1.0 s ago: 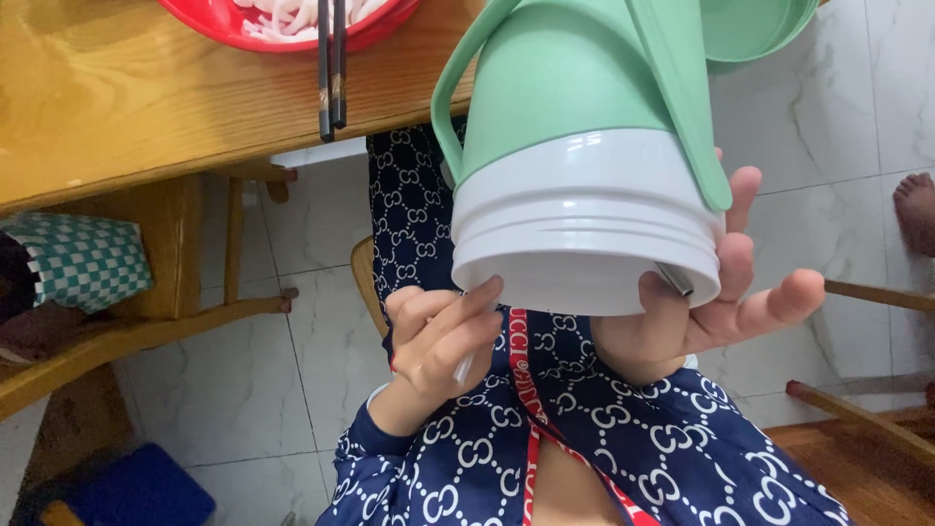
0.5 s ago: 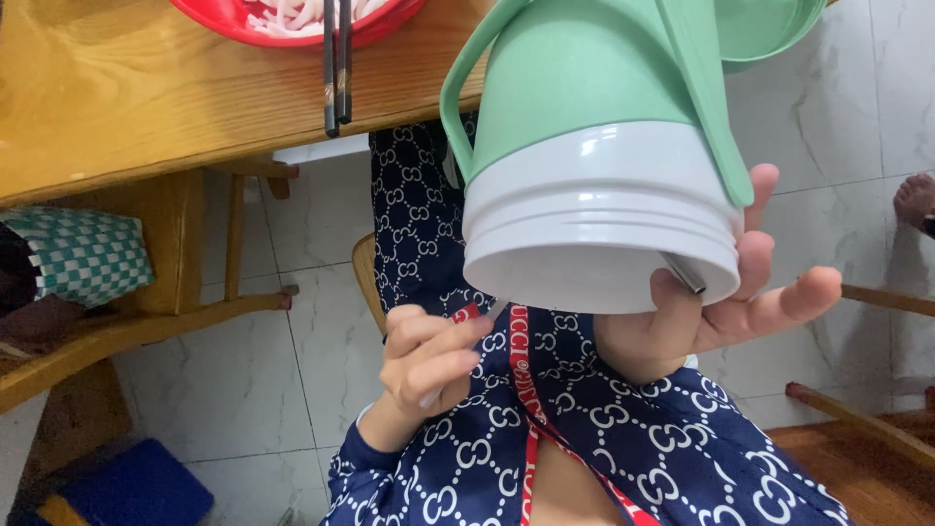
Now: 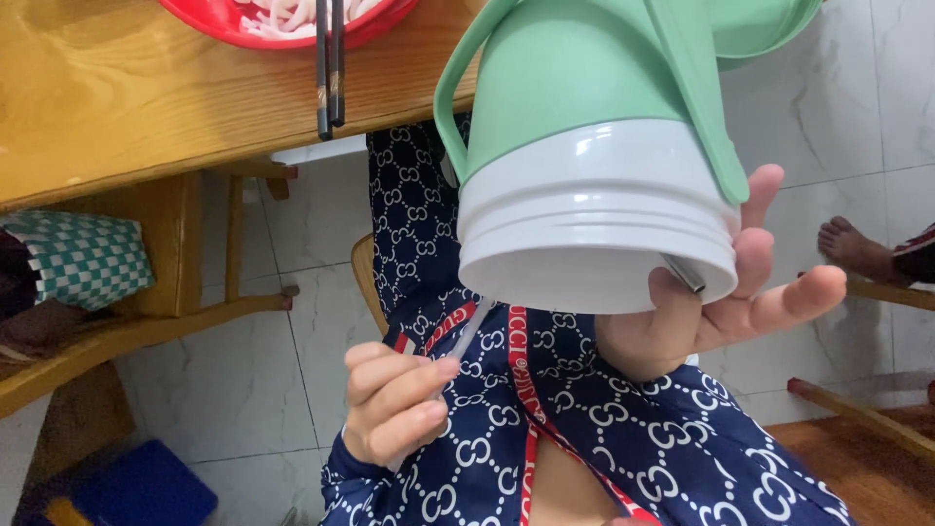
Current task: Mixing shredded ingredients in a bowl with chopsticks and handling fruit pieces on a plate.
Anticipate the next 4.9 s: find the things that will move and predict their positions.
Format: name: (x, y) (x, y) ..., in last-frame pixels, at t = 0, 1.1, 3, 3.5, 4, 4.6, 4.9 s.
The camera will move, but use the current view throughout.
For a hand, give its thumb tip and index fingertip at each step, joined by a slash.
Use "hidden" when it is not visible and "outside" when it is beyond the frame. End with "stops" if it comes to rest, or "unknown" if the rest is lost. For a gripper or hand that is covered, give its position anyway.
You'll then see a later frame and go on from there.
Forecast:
green and white insulated jug: (593, 134) (598, 128) hidden (554, 287) (464, 278) (458, 284) (454, 284)
round green lid: (760, 22) (760, 22) (760, 22) (760, 22) (760, 22) outside (528, 162)
translucent plastic straw: (462, 345) (462, 335) hidden (577, 418) hidden hidden hidden
metal spoon: (684, 273) (680, 264) hidden (621, 282) (502, 290) (494, 309) (491, 312)
left hand: (442, 400)/(437, 401) (415, 385)/(416, 386) unknown

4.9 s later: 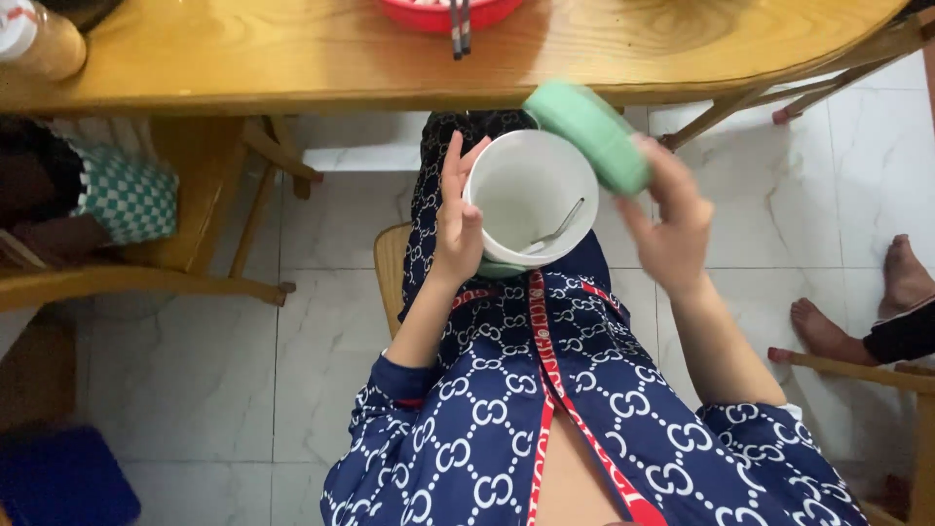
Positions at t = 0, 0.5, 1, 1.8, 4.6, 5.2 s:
green and white insulated jug: (527, 202) (514, 224) (505, 224) (511, 210) outside outside
round green lid: (587, 136) (509, 205) (491, 204) (536, 215) hidden hidden
left hand: (465, 220)/(454, 137) (434, 227)/(432, 144) (428, 220)/(428, 145) (450, 184)/(467, 138) unknown
right hand: (621, 189)/(650, 144) (549, 294)/(539, 245) (502, 270)/(465, 178) (521, 282)/(534, 180) (512, 148)/(516, 143) (551, 154)/(515, 152)

